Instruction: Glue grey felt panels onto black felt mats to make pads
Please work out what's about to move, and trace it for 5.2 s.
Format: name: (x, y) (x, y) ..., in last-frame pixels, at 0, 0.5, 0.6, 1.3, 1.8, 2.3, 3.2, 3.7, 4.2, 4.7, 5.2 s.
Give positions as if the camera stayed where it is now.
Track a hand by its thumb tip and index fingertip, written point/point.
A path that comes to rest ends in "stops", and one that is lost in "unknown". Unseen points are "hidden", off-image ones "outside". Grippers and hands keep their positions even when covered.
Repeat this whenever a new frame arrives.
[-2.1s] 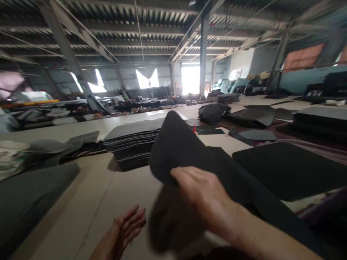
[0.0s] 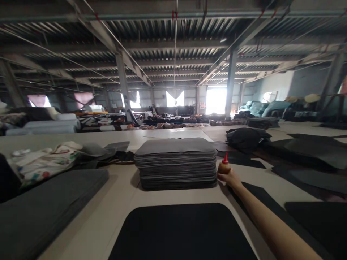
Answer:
glue bottle with red nozzle: (224, 167) (210, 187) (206, 194) outside outside outside (149, 206) (144, 213) (137, 228) (155, 204) (205, 198)

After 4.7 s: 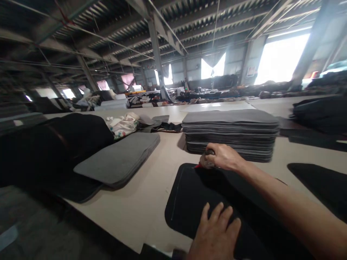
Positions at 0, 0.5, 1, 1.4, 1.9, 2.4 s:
glue bottle with red nozzle: (207, 160) (262, 165) (329, 181) outside outside outside
left hand: outside/(244, 221) outside/(236, 218) (216, 219)/(218, 203) (217, 220)/(210, 187) (217, 219)/(209, 187) (209, 199)/(207, 185)
right hand: (209, 156)/(208, 153) (261, 160)/(258, 157) (323, 174)/(319, 172) outside outside outside

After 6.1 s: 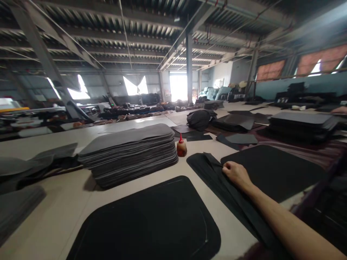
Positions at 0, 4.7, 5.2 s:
long dark grey felt strip: (236, 191) outside outside

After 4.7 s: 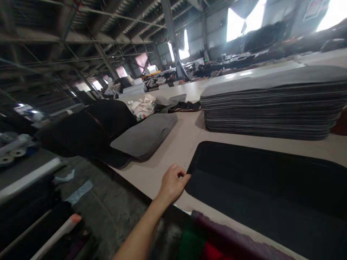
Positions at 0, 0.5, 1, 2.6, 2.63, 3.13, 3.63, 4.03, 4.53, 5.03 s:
glue bottle with red nozzle: (340, 123) (340, 123) (340, 123) outside outside outside (277, 185) (221, 189) (206, 187) (207, 183)
long dark grey felt strip: (260, 213) (262, 212) (272, 212) hidden hidden hidden (255, 216) stops
left hand: (188, 175)/(186, 179) (186, 175)/(186, 177) (248, 228)/(242, 189) unknown

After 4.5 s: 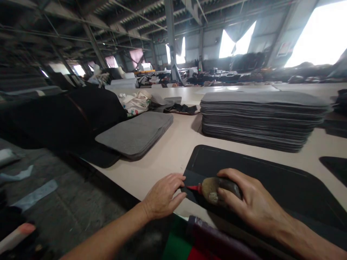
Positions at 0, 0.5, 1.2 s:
glue bottle with red nozzle: (218, 191) (221, 186) (223, 185)
right hand: (222, 189)/(216, 182) (222, 180)/(219, 179) (223, 178)/(220, 177)

